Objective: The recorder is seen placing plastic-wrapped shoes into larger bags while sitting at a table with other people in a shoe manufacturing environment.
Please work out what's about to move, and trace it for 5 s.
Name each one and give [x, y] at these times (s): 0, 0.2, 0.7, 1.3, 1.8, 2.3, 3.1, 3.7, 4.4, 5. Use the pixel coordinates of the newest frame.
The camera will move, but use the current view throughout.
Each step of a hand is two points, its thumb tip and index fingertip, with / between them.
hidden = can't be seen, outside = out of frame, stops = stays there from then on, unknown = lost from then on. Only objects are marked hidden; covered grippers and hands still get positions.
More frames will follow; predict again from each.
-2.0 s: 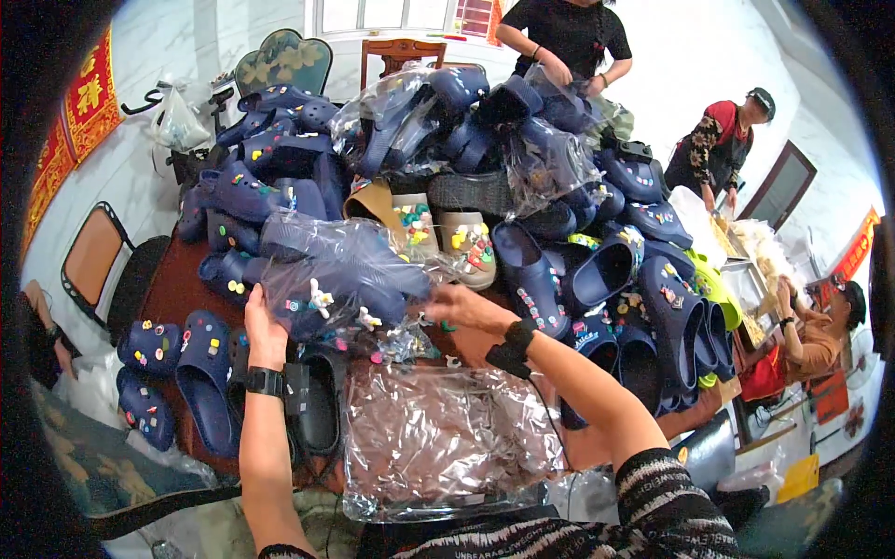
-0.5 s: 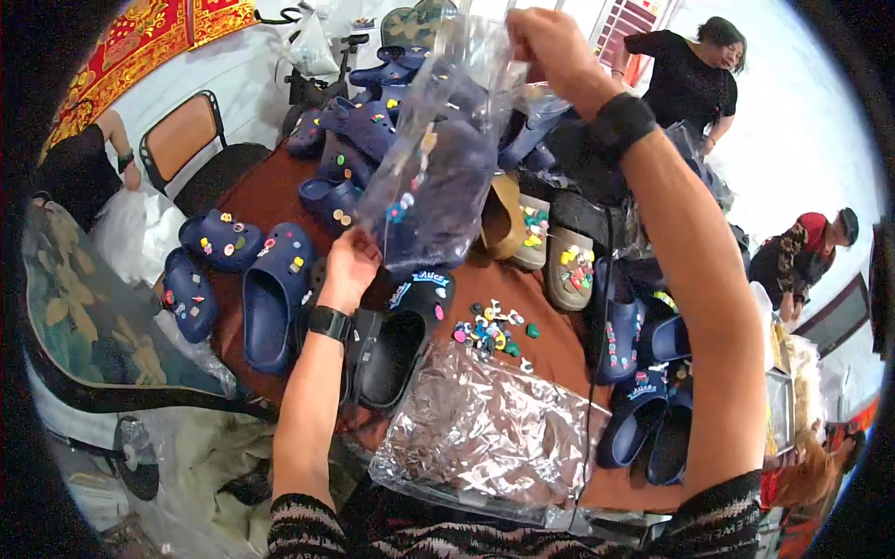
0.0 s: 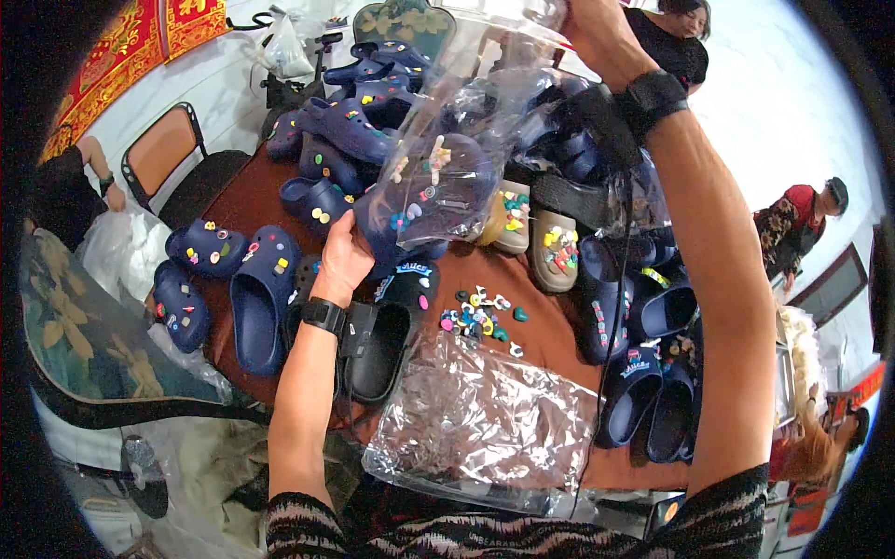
clear plastic shoe bag: [468, 126] [559, 127] [632, 206] [635, 271] [636, 291] [621, 297] [653, 365] [613, 396] [592, 368] [585, 274]
navy clog with white and blue charms: [420, 207] [441, 215] [374, 184] [378, 188] [358, 204] stops
navy clog with colorful charms: [454, 168] [458, 192] [467, 255] [467, 255] [486, 271] [397, 188] [464, 276] stops
left hand: [358, 205]/[378, 195] [401, 215]/[413, 205] [367, 196]/[362, 183] [437, 219]/[444, 188] [437, 273]/[459, 230] [357, 224]/[353, 185] [447, 200]/[446, 170] [566, 230]/[565, 237] [453, 179]/[458, 204] [436, 118]/[453, 139]
right hand: outside/[553, 2] [650, 50]/[647, 43] [714, 149]/[709, 140] [697, 186]/[689, 203] [688, 217]/[683, 242] [665, 217]/[658, 244] [700, 289]/[657, 291] [706, 417]/[649, 369] [711, 370]/[690, 380] [737, 291]/[677, 270]

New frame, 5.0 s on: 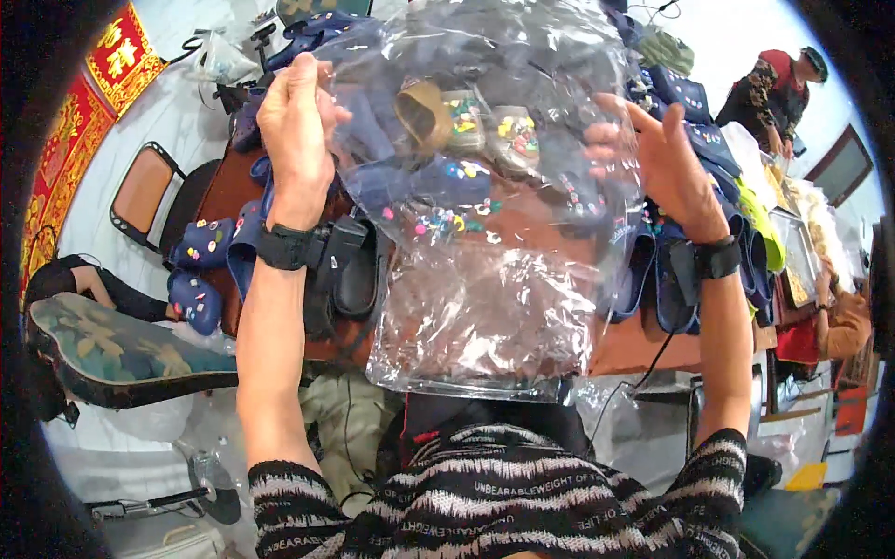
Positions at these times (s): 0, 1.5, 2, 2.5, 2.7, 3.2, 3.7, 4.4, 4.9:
clear plastic shoe bag: [475, 126] [528, 142] [577, 205] [658, 258] [692, 285] [498, 327] [454, 317] [480, 312] [487, 320]
left hand: [304, 60]/[328, 69] [438, 188]/[447, 187] [408, 216]/[414, 214] [438, 319]/[444, 306] [475, 337]/[482, 323] [414, 323]/[395, 291] [477, 352]/[470, 314] [424, 352]/[420, 336] [418, 358]/[412, 331]
right hand: [662, 103]/[593, 104] [648, 39]/[634, 55] [733, 140]/[726, 108] unknown

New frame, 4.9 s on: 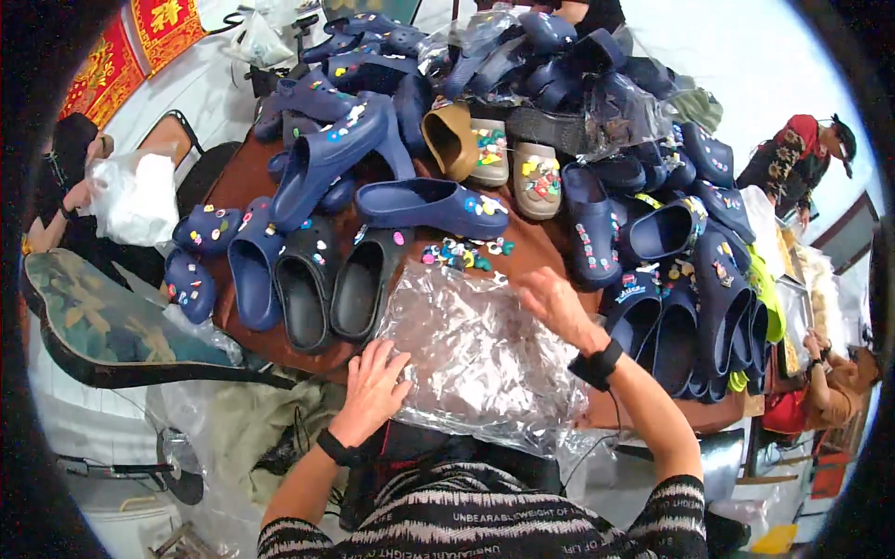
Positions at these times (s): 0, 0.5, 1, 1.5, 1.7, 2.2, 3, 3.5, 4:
navy clog with colorful charms: [434, 207] [424, 203] [377, 223] [336, 236] stops
clear plastic shoe bag: [625, 115] [625, 115] [625, 115] [625, 115] [625, 115] [625, 115] [637, 119] [646, 135] [537, 181]
navy clog with large white figure charm: hidden hidden hidden hidden hidden [601, 55] [623, 47] [562, 79] [431, 91]
dark navy clog: hidden hidden hidden [624, 147] [624, 147] [624, 147] [645, 144] [664, 178] [572, 237]
navy clog with small charms: [626, 106] [626, 106] [626, 106] [626, 106] [626, 106] [626, 106] [637, 108] [642, 117] [532, 156]
left hand: [409, 385]/[407, 358] [407, 373]/[402, 349] [408, 372]/[407, 350] [408, 375]/[407, 353] [406, 367]/[406, 347] [407, 364]/[409, 346] [423, 348]/[427, 332] [451, 337]/[456, 322] [435, 244]/[452, 230]
right hand: [524, 294]/[523, 284] [466, 225]/[453, 193] [435, 228]/[432, 221] [379, 252]/[370, 235] [463, 260]/[462, 253] [636, 155]/[655, 142] [645, 167]/[661, 162] [660, 213]/[680, 204] [570, 322]/[589, 303]

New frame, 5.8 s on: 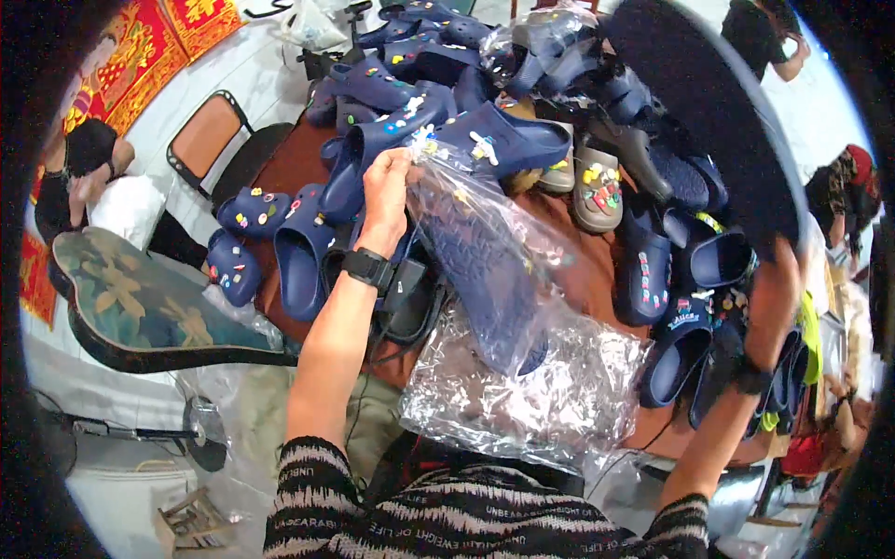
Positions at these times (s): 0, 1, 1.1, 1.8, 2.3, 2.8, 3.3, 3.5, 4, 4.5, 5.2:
clear plastic shoe bag: [489, 259] [509, 123] [477, 111] [392, 50] outside [503, 32] [611, 103] [657, 175] [681, 213] [696, 243] [666, 237]
navy clog with small charms: [482, 266] [495, 118] [475, 110] [394, 97] [378, 110] [266, 175] stops
left hand: [405, 154]/[414, 154] [379, 102]/[416, 100] [373, 69]/[411, 74] outside outside outside [291, 82]/[297, 81] [330, 158]/[325, 158] [344, 171]/[346, 174] [304, 141]/[303, 146] [540, 228]/[534, 222]
right hand: [766, 246]/[776, 223] [494, 22]/[480, 22] [470, 20]/[454, 17] outside outside [609, 1]/outside [728, 107]/[729, 62] [777, 174]/[774, 141] [778, 239]/[786, 210] [792, 272]/[789, 255] [765, 264]/[750, 278]

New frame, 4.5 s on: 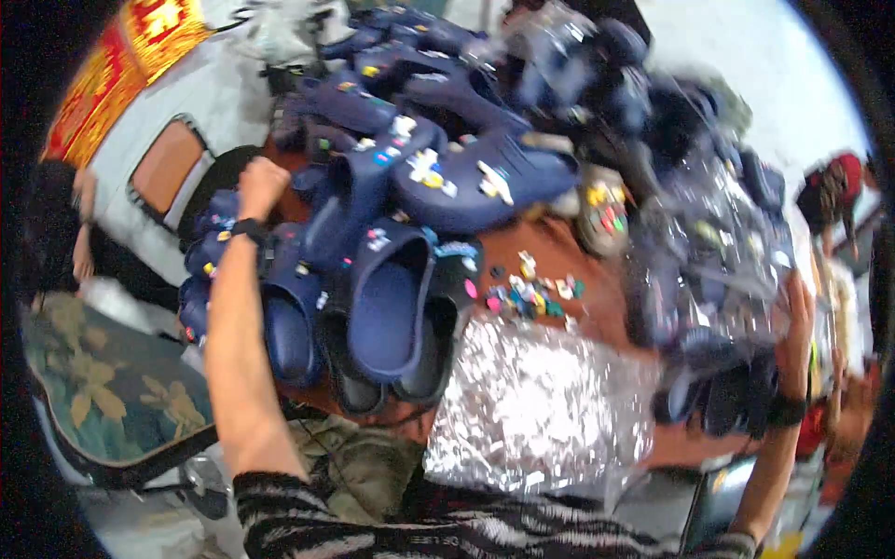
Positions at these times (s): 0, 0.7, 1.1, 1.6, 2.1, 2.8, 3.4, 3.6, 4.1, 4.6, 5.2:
clear plastic shoe bag: [706, 266] [673, 263] [660, 282] [692, 305] [620, 307] [567, 403] [541, 413] [539, 394] [555, 395] [537, 396] [541, 398]
left hand: [276, 171]/[274, 176] [559, 267]/[550, 259] [671, 190]/[663, 192] [754, 298]/[747, 260] [679, 224]/[647, 245] [482, 296]/[479, 315] [527, 398]/[549, 363] [519, 435]/[537, 405] [516, 424]/[530, 393] [452, 426]/[423, 409] [452, 425]/[456, 413]
right hand: [797, 290]/[791, 271] [780, 294]/[765, 306] [772, 293]/[751, 287] [797, 286]/[778, 271] [697, 379]/[691, 333] [674, 388]/[675, 380] [556, 434]/[565, 391] [546, 422]/[558, 384] [614, 450]/[627, 434] [583, 429]/[586, 401] [599, 420]/[600, 391]

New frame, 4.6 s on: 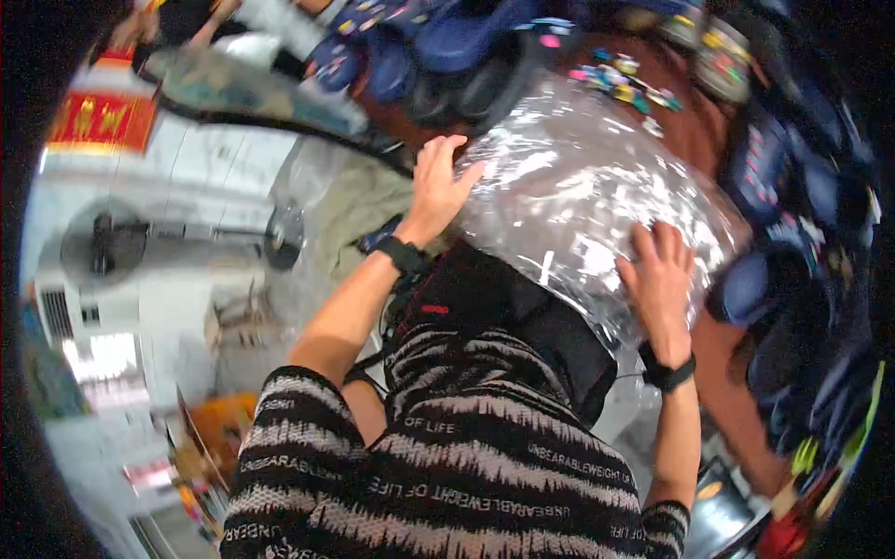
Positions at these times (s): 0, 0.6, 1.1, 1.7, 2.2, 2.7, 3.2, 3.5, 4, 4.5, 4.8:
clear plastic shoe bag: [594, 203] [601, 214] [612, 205] [605, 212] stops
clear bag of navy clogs: hidden hidden hidden hidden hidden hidden hidden hidden hidden [773, 130] [708, 206]
left hand: [486, 173]/[466, 146] [487, 172]/[504, 177] [497, 200]/[497, 216] [490, 174]/[490, 175] [471, 169]/[471, 163] [546, 187]/[565, 153] [550, 232]/[584, 203] [557, 231]/[584, 201] [567, 226]/[590, 199] [640, 125]/[656, 87] [659, 227]/[677, 214]
right hand: [624, 263]/[639, 228] [647, 270]/[662, 234] [655, 271]/[664, 232] [629, 254]/[646, 225] [683, 247]/[695, 233] [752, 97]/[754, 89] unknown

